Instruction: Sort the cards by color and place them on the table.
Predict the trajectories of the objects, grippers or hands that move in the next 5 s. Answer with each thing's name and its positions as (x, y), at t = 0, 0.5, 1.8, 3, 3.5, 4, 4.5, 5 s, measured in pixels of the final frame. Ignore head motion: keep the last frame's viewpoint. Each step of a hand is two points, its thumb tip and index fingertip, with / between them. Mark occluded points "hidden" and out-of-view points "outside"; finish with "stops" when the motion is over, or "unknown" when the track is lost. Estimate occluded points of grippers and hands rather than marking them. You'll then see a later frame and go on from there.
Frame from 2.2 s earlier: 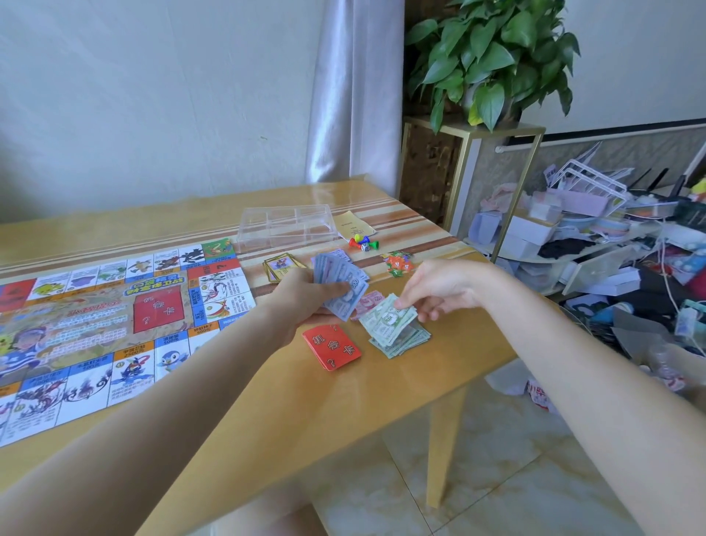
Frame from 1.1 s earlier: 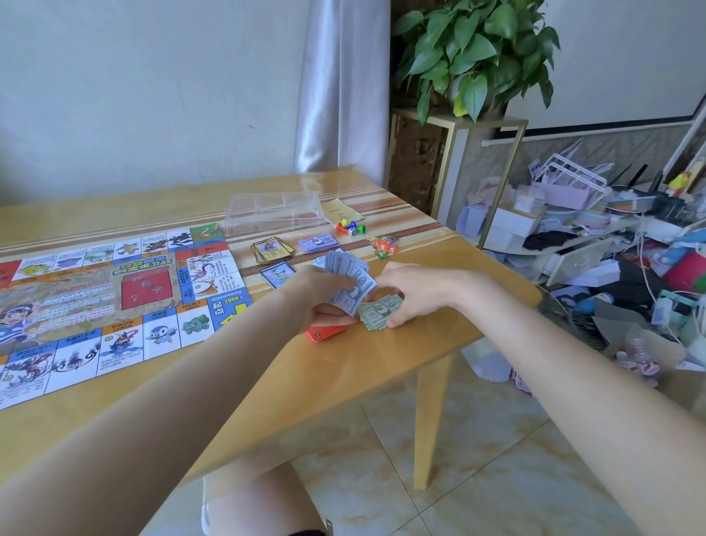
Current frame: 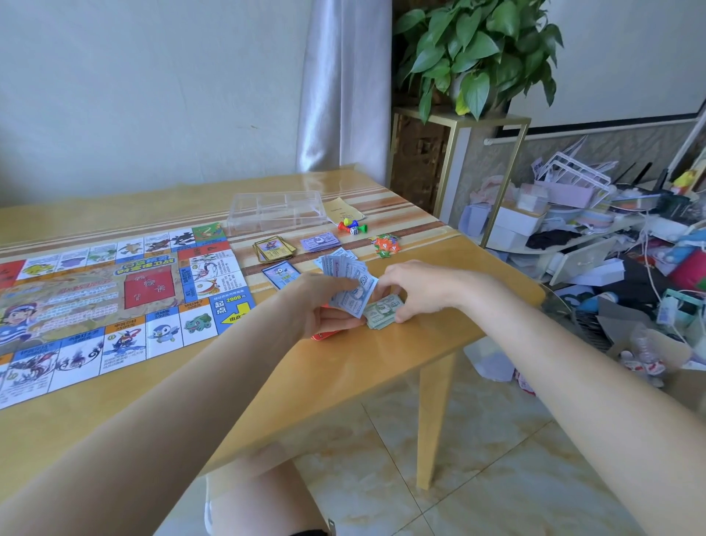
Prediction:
bunch of blue play money: (349, 280) (333, 251) (272, 217) (298, 231) (295, 230) (277, 223) (269, 230) (302, 241)
purple play money: hidden hidden (283, 223) (307, 237) (303, 236) (307, 230) (316, 234) (316, 234)
left hand: (362, 291)/(354, 292) (343, 243)/(348, 245) (283, 211)/(290, 217) (308, 224)/(309, 234) (305, 224)/(308, 230) (286, 214)/(292, 219) (278, 230)/(285, 232) (293, 235)/(303, 240)
right hand: (388, 318)/(369, 297) (351, 254)/(353, 238) (353, 215)/(356, 214) (341, 270)/(323, 251) (341, 260)/(322, 248) (313, 219)/(313, 215) (316, 215)/(317, 218) (313, 239)/(309, 229)

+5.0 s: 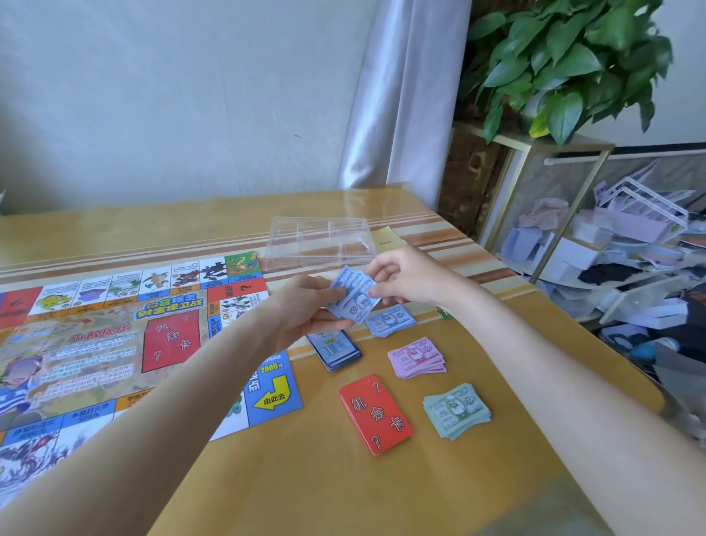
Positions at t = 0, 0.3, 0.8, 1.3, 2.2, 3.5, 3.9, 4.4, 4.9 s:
bunch of blue play money: (353, 294) (361, 292) (378, 280) (387, 300) (387, 318) stops
yellow card deck: hidden hidden (311, 291) (311, 291) (311, 291) (311, 291) (331, 296) (328, 295) (300, 293)
left hand: (346, 291)/(356, 298) (347, 291)/(352, 288) (378, 279)/(386, 287) (368, 296)/(355, 277) (382, 324)/(374, 304) (356, 290)/(350, 270) (328, 285)/(331, 280) (318, 302)/(320, 280) (294, 258)/(292, 269)
right hand: (368, 294)/(364, 282) (390, 292)/(383, 277) (386, 275)/(386, 267) (401, 298)/(397, 282) (401, 322)/(378, 305) (383, 292)/(366, 283) (394, 253)/(375, 258) (381, 259)/(362, 265) (305, 284)/(310, 267)

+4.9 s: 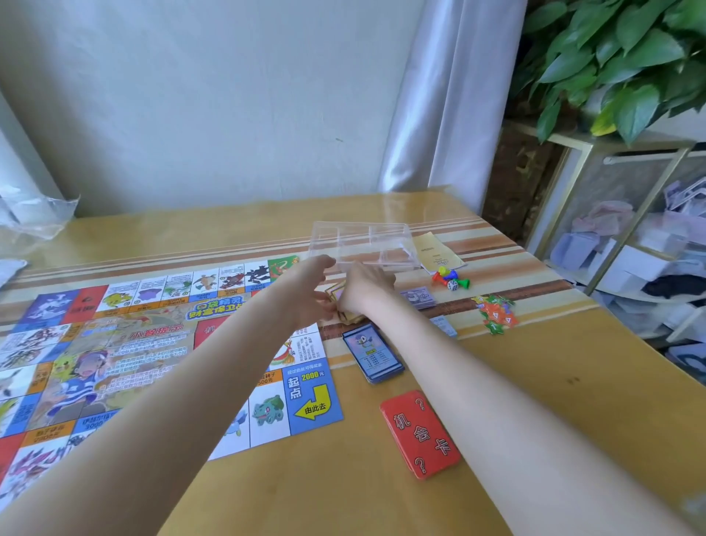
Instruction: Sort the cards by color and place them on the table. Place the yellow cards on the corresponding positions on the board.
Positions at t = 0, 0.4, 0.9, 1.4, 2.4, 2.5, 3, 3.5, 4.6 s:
red card deck: (420, 433) (420, 433) (420, 433) (420, 433) (418, 427) (419, 426) (427, 428) (338, 363) (273, 292)
yellow card deck: (343, 303) (322, 265) (199, 317) (264, 409) outside outside outside hidden (65, 397)
left hand: (336, 265)/(333, 275) (302, 247)/(308, 250) (271, 273)/(288, 274) (350, 311)/(356, 299) (369, 415)/(367, 394) (370, 415)/(369, 390) (378, 419)/(377, 396) (334, 406)/(347, 389) (251, 298)/(248, 301)
right hand: (345, 291)/(350, 273) (332, 262)/(332, 234) (249, 284)/(255, 261) (327, 371)/(320, 309) (430, 476)/(388, 385) (428, 476)/(388, 383) (427, 472)/(406, 390) (344, 367)/(323, 352) (292, 297)/(280, 277)

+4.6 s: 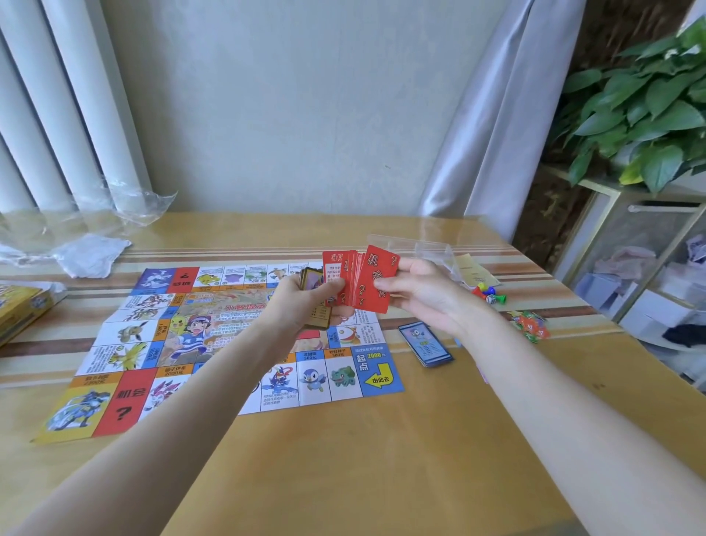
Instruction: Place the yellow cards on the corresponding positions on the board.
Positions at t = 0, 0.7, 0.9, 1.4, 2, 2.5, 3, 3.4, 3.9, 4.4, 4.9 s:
red card deck: (362, 279) (370, 275) (370, 274) (359, 275) (355, 322) (341, 308) (286, 302) (298, 317) stops
yellow card deck: (316, 298) (321, 297) (322, 292) (320, 275) (338, 321) (320, 305) (249, 307) (260, 306) (284, 279) (316, 256) (314, 253)
clear plastic tray: (414, 254) (414, 254) (414, 254) (414, 254) (414, 254) (414, 254) (414, 254) (414, 254) (425, 260) (409, 239) (415, 231)
left hand: (347, 280)/(343, 283) (343, 267)/(355, 283) (355, 279)/(358, 273) (338, 276)/(342, 275) (337, 319)/(335, 336) (326, 305)/(320, 328) (266, 300)/(261, 312) (266, 312)/(254, 314) (289, 275)/(288, 278) (322, 225)/(336, 242) (317, 251)/(334, 245)
right hand: (372, 286)/(363, 270) (374, 286)/(356, 272) (373, 282)/(358, 267) (355, 278)/(347, 260) (356, 288)/(344, 301) (341, 278)/(334, 280) (289, 322)/(288, 291) (303, 335)/(297, 307) (357, 256)/(356, 248) (404, 235)/(401, 238) (355, 237)/(353, 243)

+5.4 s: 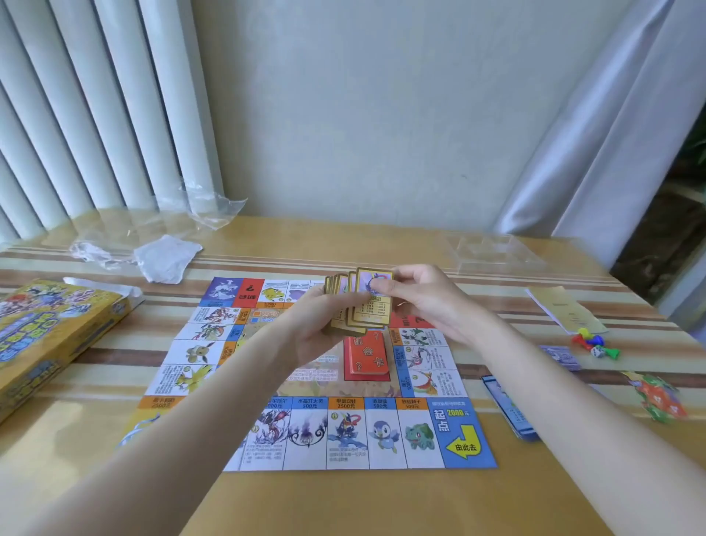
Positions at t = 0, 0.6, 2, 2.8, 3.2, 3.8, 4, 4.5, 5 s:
yellow card deck: (347, 304) (276, 348) (270, 411) (260, 402) (322, 358) (371, 330) (380, 331) (379, 321) (371, 391)
yellow card with red and blue creature: (373, 297) (316, 345) (346, 528) (354, 528) stops
yellow card with pale creature: hidden hidden (275, 428) (290, 424) (382, 335) (468, 336) (468, 340) stops
yellow card with green creature: hidden hidden hidden hidden (325, 366) (376, 331) (385, 331) (407, 314) (442, 428)
left hand: (372, 298)/(378, 293) (287, 344)/(288, 333) (275, 405)/(277, 396) (289, 402)/(288, 384) (345, 345)/(352, 343) (366, 316)/(394, 315) (375, 322)/(408, 316) (401, 310)/(400, 307) (390, 380)/(402, 373)
right hand: (369, 284)/(369, 290) (312, 328)/(324, 331) (355, 498)/(363, 491) (314, 396)/(326, 386) (386, 324)/(393, 321) (452, 323)/(450, 320) (454, 332)/(453, 318) (399, 322)/(393, 306) (426, 404)/(423, 391)

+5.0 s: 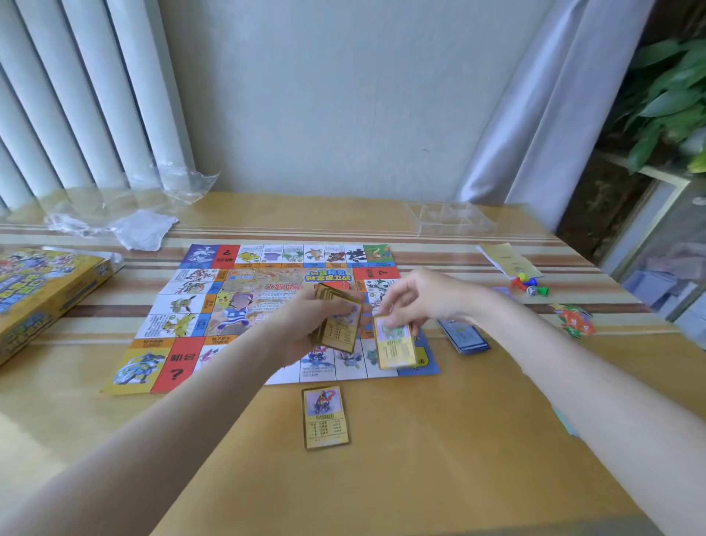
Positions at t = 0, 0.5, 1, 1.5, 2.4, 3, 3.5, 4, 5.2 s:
yellow card deck: (338, 318) (339, 340) (321, 337) (308, 338) (292, 295) (247, 315) (215, 305) (165, 316) (116, 290)
yellow card with green creature: (395, 340) (402, 418) stops
yellow card with pink creature: (341, 324) (342, 341) (345, 338) (341, 334) (378, 268) (335, 341) (315, 331) (235, 390) (232, 268)
left hand: (353, 309)/(363, 302) (328, 329)/(360, 314) (340, 337)/(347, 329) (319, 332)/(338, 324) (301, 297)/(294, 289) (259, 318)/(259, 304) (225, 306)/(223, 292) (177, 315)/(175, 304) (123, 285)/(117, 276)
right hand: (383, 327)/(381, 317) (383, 405)/(387, 390) (347, 329)/(363, 345) (341, 329)/(359, 331) (384, 265)/(388, 251) (340, 324)/(346, 315) (321, 314)/(325, 306) (240, 368)/(243, 358) (251, 256)/(241, 244)

